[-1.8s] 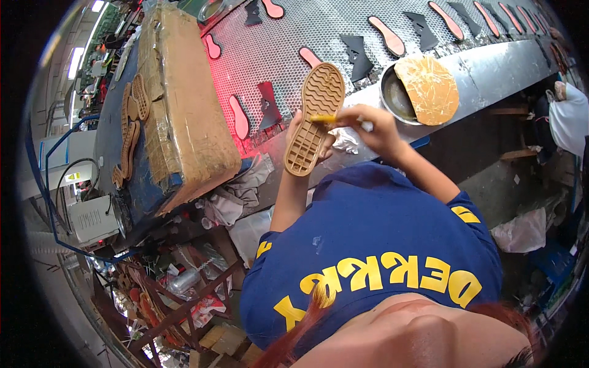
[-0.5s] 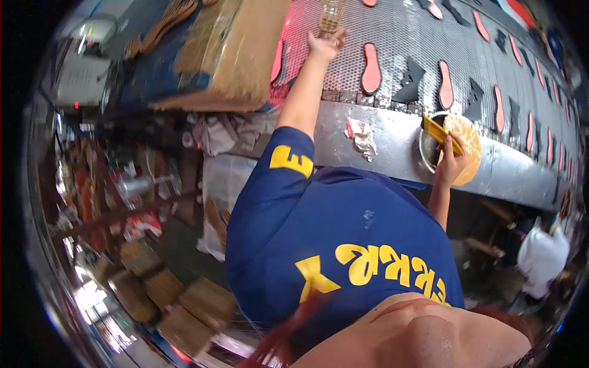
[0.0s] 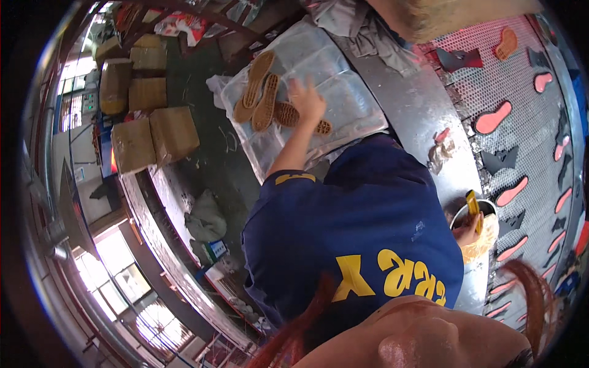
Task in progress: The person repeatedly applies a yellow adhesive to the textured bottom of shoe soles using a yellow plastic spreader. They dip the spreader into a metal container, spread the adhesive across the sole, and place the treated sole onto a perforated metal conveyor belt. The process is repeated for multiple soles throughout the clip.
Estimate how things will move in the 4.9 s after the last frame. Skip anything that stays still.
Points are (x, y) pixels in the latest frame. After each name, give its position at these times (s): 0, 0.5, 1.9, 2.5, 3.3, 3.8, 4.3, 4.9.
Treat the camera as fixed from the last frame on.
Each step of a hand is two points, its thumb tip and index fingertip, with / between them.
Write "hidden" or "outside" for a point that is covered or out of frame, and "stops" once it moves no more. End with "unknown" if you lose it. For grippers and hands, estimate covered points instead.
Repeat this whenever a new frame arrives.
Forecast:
yellow plastic spreader brush: (475, 211) (479, 211) (472, 217) (500, 226) (512, 213) (486, 203) (465, 202) (475, 214)
tan rubber shoe sole: (266, 102) (263, 102) (503, 174) (518, 227) (522, 274) (524, 259) (517, 232) (502, 238)
left hand: (320, 95)/(307, 75) (257, 117)/(255, 128) (467, 127)/(469, 137) (481, 139)/(483, 170) (487, 163)/(482, 198) (493, 142)/(497, 180) (490, 129)/(496, 171) (487, 154)/(485, 189)
right hand: (478, 216)/(480, 213) (483, 216)/(484, 212) (473, 222)/(475, 219) (496, 244)/(499, 238) (494, 217)/(506, 221) (467, 219)/(482, 217) (448, 218)/(464, 216) (478, 239)/(476, 232)

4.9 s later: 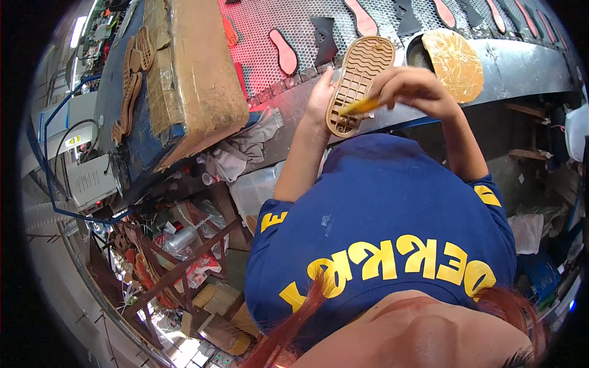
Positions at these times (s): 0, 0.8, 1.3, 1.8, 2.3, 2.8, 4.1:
yellow plastic spreader brush: (360, 108) (418, 77) (419, 67) (403, 56) (376, 72) (339, 102) (343, 97)
tan rubber shoe sole: (358, 86) (304, 85) (307, 87) (312, 91) (315, 96) (318, 91) (332, 90)
left hand: (329, 67)/(366, 69) (331, 92)/(294, 60) (340, 94)/(315, 57) (348, 99)/(316, 59) (355, 105)/(334, 59) (324, 75)/(317, 54) (370, 110)/(351, 61)
right hand: (396, 99)/(387, 101) (419, 79)/(417, 76) (422, 68)/(420, 65) (421, 67)/(417, 55) (384, 91)/(389, 72) (345, 131)/(356, 103) (365, 121)/(373, 105)

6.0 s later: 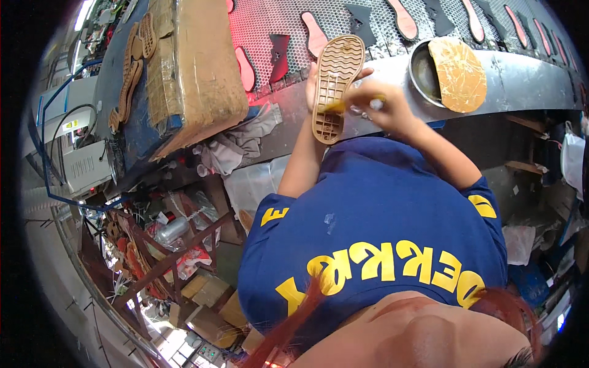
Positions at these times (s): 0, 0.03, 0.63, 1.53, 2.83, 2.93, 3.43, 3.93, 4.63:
yellow plastic spreader brush: (342, 105) (343, 83) (416, 74) (417, 86) (427, 85) (430, 86) (431, 89) (424, 81) (421, 82)
tan rubber shoe sole: (335, 88) (336, 90) outside stops
tan rubber shoe sole: hidden hidden hidden hidden (270, 181) (287, 154) (304, 110) (304, 82) (328, 63)
left hand: (309, 63)/(347, 55) (309, 65)/(345, 56) (259, 34)/(256, 29) (304, 123)/(292, 115) (313, 137)/(305, 130) (310, 136)/(303, 130) (299, 120)/(301, 112) (291, 90)/(308, 79) (305, 74)/(330, 65)
right hand: (358, 100)/(346, 95) (363, 86)/(350, 79) (424, 77)/(422, 74) (407, 83)/(410, 80) (429, 88)/(429, 83) (429, 88)/(430, 83) (428, 92)/(426, 89) (425, 85)/(426, 84) (420, 81)/(423, 79)

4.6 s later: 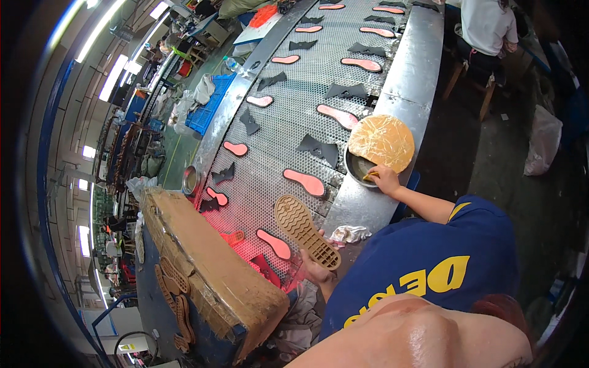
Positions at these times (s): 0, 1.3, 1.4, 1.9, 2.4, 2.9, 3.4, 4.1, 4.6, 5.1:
yellow plastic spreader brush: (371, 177) (328, 175) (332, 175) (327, 179) (330, 191) (322, 181) (332, 217) (339, 237) (339, 235) (362, 164)
tan rubber shoe sole: (306, 232) (328, 212) (332, 211) (327, 209) (321, 207) (324, 209) (319, 211) (319, 212) (332, 208) (299, 218)
left hand: (300, 250)/(309, 232) (323, 243)/(335, 214) (328, 244)/(338, 215) (320, 242)/(333, 213) (295, 236)/(323, 206) (298, 236)/(324, 207) (290, 231)/(315, 205) (283, 234)/(315, 204) (290, 224)/(325, 197) (299, 232)/(307, 212)
right hand: (370, 176)/(370, 173) (339, 184)/(336, 173) (343, 184)/(339, 173) (340, 189)/(335, 178) (349, 192)/(342, 182) (333, 191)/(330, 176) (346, 216)/(340, 210) (354, 239)/(345, 231) (354, 223)/(346, 224) (365, 162)/(364, 159)

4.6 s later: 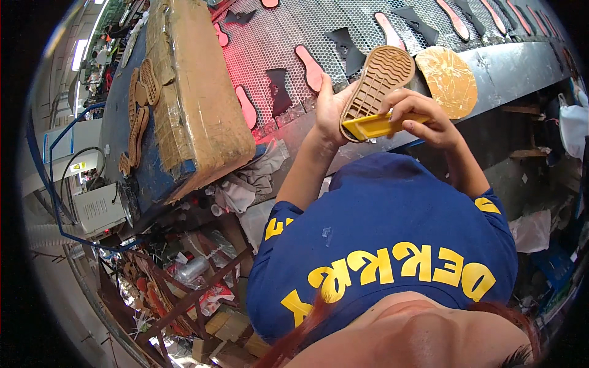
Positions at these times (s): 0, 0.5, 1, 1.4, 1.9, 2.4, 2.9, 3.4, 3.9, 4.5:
yellow plastic spreader brush: (377, 125) (422, 79) (415, 90) (424, 76) (396, 65) (383, 77) (362, 95) (335, 122) (333, 135) (370, 60)
tan rubber shoe sole: (375, 92) (328, 80) (297, 117) (298, 103) (314, 114) (324, 114) (327, 105) (334, 99) (346, 99) (331, 97)
left hand: (318, 75)/(377, 76) (325, 90)/(347, 76) (324, 123)/(316, 96) (326, 121)/(295, 87) (347, 133)/(298, 86) (362, 123)/(342, 75) (370, 107)/(316, 74) (362, 102)/(328, 70) (372, 119)/(343, 75) (299, 69)/(345, 54)
right hand: (403, 125)/(394, 120) (426, 80)/(426, 78) (412, 96)/(411, 93) (435, 75)/(430, 73) (405, 87)/(410, 67) (388, 101)/(396, 76) (364, 122)/(376, 95) (343, 153)/(349, 123) (354, 151)/(351, 133) (378, 67)/(383, 55)

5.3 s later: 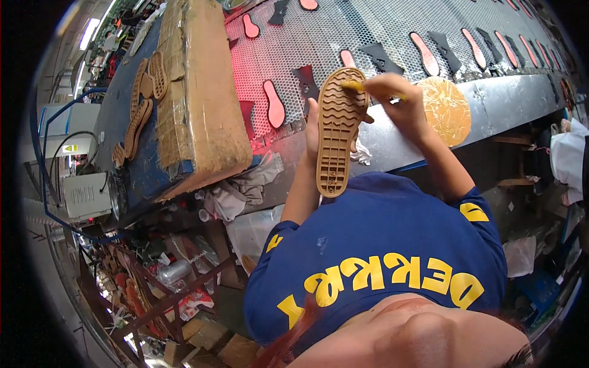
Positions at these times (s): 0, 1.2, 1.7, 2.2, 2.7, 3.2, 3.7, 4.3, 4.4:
yellow plastic spreader brush: (359, 87) (316, 137) (394, 96) (406, 95) (425, 105) (440, 120) (421, 123) (419, 113) (421, 113)
tan rubber shoe sole: (339, 132) (320, 136) (247, 68) stops
tan rubber shoe sole: (248, 264) (248, 264) (248, 264) (243, 280) (253, 258) (259, 243) (268, 182) (330, 157) (340, 154)
left hand: (306, 97)/(357, 92) (282, 123)/(305, 104) (240, 97)/(257, 96) (268, 267)/(261, 271) (285, 258)/(278, 261) (287, 248)/(278, 250) (288, 195)/(281, 190) (301, 192)/(286, 176) (300, 190)/(286, 170)
right hand: (369, 96)/(366, 86) (324, 133)/(318, 129) (395, 96)/(394, 88) (407, 93)/(402, 88) (424, 102)/(424, 96) (438, 116)/(439, 111) (421, 122)/(421, 119) (417, 123)/(416, 118) (418, 123)/(416, 118)

